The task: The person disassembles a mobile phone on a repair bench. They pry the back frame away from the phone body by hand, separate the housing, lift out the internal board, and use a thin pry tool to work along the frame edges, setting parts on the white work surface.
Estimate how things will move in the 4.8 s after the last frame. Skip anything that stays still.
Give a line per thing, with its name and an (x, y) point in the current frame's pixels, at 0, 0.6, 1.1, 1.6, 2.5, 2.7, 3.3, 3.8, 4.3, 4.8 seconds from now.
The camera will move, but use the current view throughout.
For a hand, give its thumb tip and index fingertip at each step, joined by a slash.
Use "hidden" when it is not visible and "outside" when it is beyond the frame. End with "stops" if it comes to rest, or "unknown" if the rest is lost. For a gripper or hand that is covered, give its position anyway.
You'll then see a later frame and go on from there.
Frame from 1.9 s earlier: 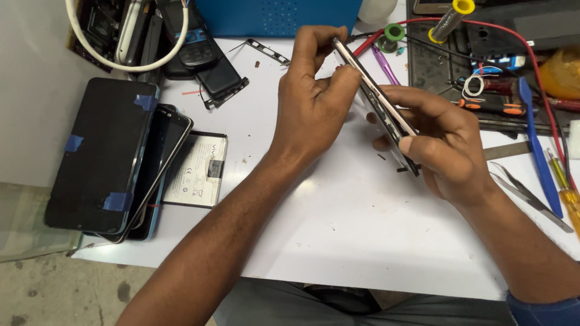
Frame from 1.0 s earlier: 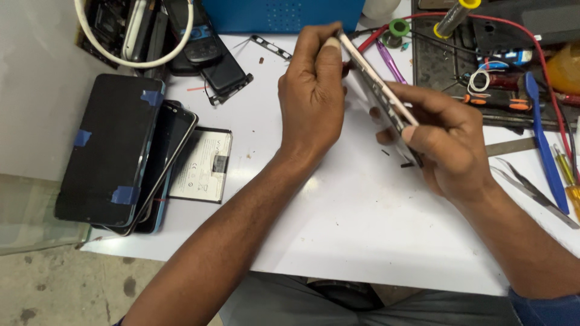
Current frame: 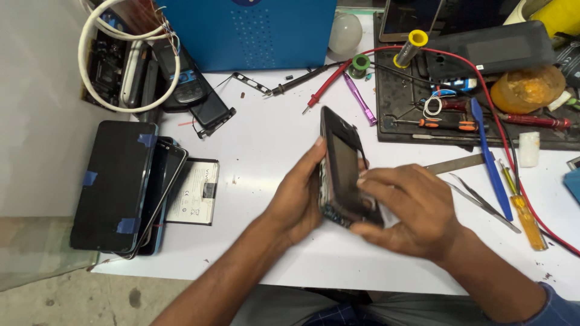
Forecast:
black phone back frame with rose-gold rim: (348, 168) (325, 215) (337, 159) (328, 154) (321, 155) (322, 155) (315, 165) (343, 133) (389, 103) (387, 107)
phone body with exposed circuit board: (339, 172) (324, 220) (336, 164) (327, 159) (321, 171) (322, 173) (312, 184) (312, 181) (307, 182) (260, 163)
left hand: (318, 139)/(354, 151) (302, 171)/(352, 191) (288, 161)/(330, 165) (331, 191)/(326, 161) (339, 179)/(341, 173) (339, 180)/(341, 172) (338, 173)/(320, 143) (343, 178)/(318, 142) (329, 182)/(311, 154) (268, 159)/(273, 159)
right hand: (348, 228)/(360, 180) (363, 253)/(360, 160) (355, 208)/(381, 139) (348, 208)/(380, 155) (350, 196)/(377, 163) (353, 193)/(377, 162) (358, 189)/(369, 157) (369, 181)/(373, 149) (426, 144)/(394, 140) (424, 138)/(394, 146)

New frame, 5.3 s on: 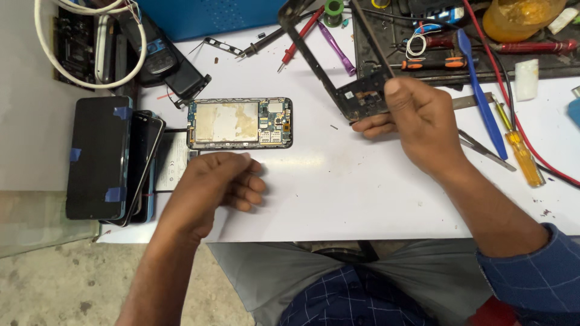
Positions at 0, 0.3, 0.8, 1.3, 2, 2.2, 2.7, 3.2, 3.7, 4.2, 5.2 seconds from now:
black phone back frame with rose-gold rim: (343, 56) (323, 46) (330, 63) (334, 67) (333, 72) (323, 75) (272, 18) (312, 27) (348, 41) (356, 42) (354, 49)
tiny phone side button: (333, 127) (333, 127) (333, 127) (333, 127) (333, 127) (333, 127) (333, 127) (360, 104) (359, 90) (361, 88) (354, 93)
left hand: (247, 154)/(260, 164) (307, 92)/(304, 81) (312, 91)/(310, 66) (311, 90)/(314, 69) (312, 91)/(313, 69) (291, 67)/(284, 46) (226, 35)/(233, 36) (263, 47)/(271, 46) (286, 59)/(303, 61) (299, 68)/(319, 68) (293, 70)/(314, 75)
right hand: (391, 88)/(370, 103) (375, 85)/(360, 86) (364, 107)/(373, 100) (366, 111)/(375, 104) (365, 110)/(373, 100) (364, 100)/(369, 89) (339, 130)/(340, 123) (362, 105)/(368, 97) (367, 88)/(366, 83) (367, 89)/(368, 83) (365, 96)/(358, 87)

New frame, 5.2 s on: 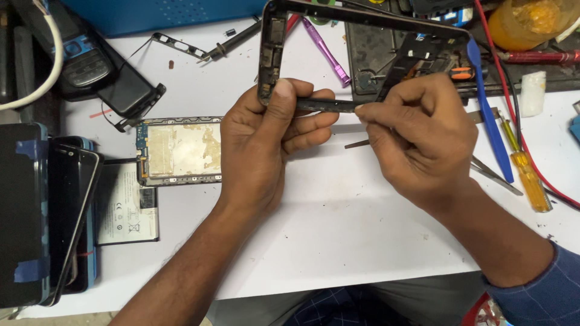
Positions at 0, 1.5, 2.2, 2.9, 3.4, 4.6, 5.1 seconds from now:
black phone back frame with rose-gold rim: (362, 62) (368, 76) (363, 78) (351, 76) (354, 72) (359, 84) (351, 86)
tiny phone side button: (356, 113) (357, 116) (355, 116) (353, 117) (368, 109) (355, 115) (349, 124)
left hand: (283, 87)/(309, 92) (325, 113)/(336, 98) (322, 109)/(333, 97) (322, 111)/(333, 98) (319, 108)/(323, 91) (318, 112)/(316, 92) (312, 111)/(308, 93)
right hand: (370, 117)/(364, 108) (372, 111)/(369, 110) (368, 114)/(366, 110) (367, 114)/(364, 114) (373, 112)/(382, 109) (371, 113)/(368, 107) (371, 122)/(363, 117)

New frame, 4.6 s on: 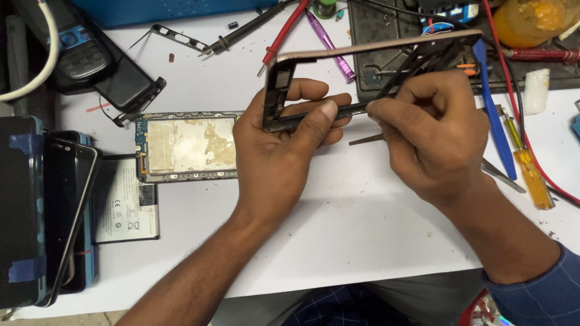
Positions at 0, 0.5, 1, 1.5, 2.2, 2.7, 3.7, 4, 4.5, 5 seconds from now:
black phone back frame with rose-gold rim: (367, 80) (358, 81) (352, 82) (351, 83) (356, 82) (359, 82) (353, 82) (345, 73) (351, 63) (350, 98)
tiny phone side button: (362, 111) (356, 121) (355, 123) (351, 127) (351, 123) (352, 119) (350, 123) (352, 122) (359, 125) hidden
left hand: (325, 108)/(323, 87) (319, 107)/(313, 89) (317, 107)/(312, 92) (312, 108)/(309, 93) (315, 107)/(310, 94) (319, 108)/(315, 93) (322, 112)/(319, 100) (328, 109)/(323, 99) (346, 124)/(344, 107) (349, 123)/(349, 95)
right hand: (377, 109)/(375, 103) (377, 119)/(369, 114) (365, 123)/(369, 115) (362, 126)/(363, 122) (363, 123)/(364, 116) (357, 117)/(367, 112) (351, 126)/(362, 113) (355, 125)/(366, 113) (367, 132)/(369, 124) (372, 142)/(366, 142)

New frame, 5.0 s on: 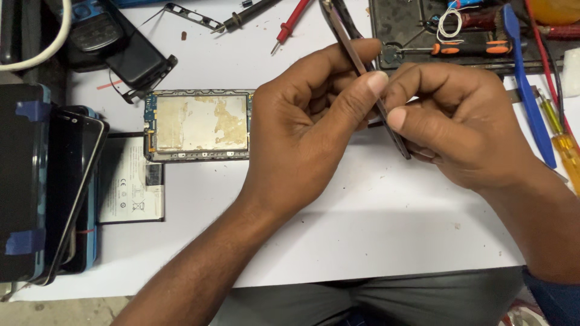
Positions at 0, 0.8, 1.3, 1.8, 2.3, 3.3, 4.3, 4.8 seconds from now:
black phone back frame with rose-gold rim: (373, 63) (378, 36) (387, 21) (394, 11) (395, 10) (335, 85) outside (332, 54)
phone body with exposed circuit board: (216, 125) (216, 125) (216, 125) (216, 125) (216, 125) (216, 125) (325, 168) (316, 170)
left hand: (374, 84)/(373, 58) (360, 79)/(363, 49) (327, 60)/(331, 39) (349, 73)/(333, 35) (334, 63)/(311, 19) (242, 62)/(245, 39) (335, 129)/(268, 106) (160, 16)/(236, 64)
right hand: (396, 116)/(389, 118) (386, 111)/(392, 100) (470, 66)/(502, 39) (444, 62)/(438, 72) (447, 67)/(445, 66) (448, 113)/(368, 100) (537, 31)/(418, 34) (416, 112)/(391, 58)

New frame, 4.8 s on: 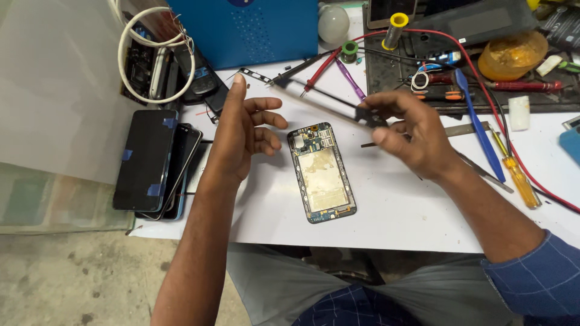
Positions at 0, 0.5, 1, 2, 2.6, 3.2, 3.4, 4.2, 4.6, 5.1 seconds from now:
black phone back frame with rose-gold rim: (331, 101) (306, 126) (277, 120) (334, 160) (343, 162) (352, 177) (353, 178) (343, 182) stops
phone body with exposed circuit board: (322, 173) (322, 173) (320, 174) (340, 179) (340, 179) (340, 179) (340, 179) (340, 179) (340, 179) (342, 175)
left hand: (241, 83)/(276, 106) (251, 109)/(264, 118) (222, 137)/(236, 139) (341, 209)/(342, 193) (354, 199)/(364, 191) (286, 216)/(260, 152) (304, 214)/(286, 135) (303, 214)/(288, 134) (306, 208)/(293, 135) (305, 208)/(304, 148)
right hand: (378, 135)/(371, 104) (387, 163)/(385, 134) (326, 196)/(348, 146) (376, 186)/(360, 174) (371, 226)/(380, 156) (393, 213)/(388, 145) (398, 214)/(396, 143) (386, 216)/(381, 148) (391, 217)/(385, 152) (385, 217)/(379, 155)

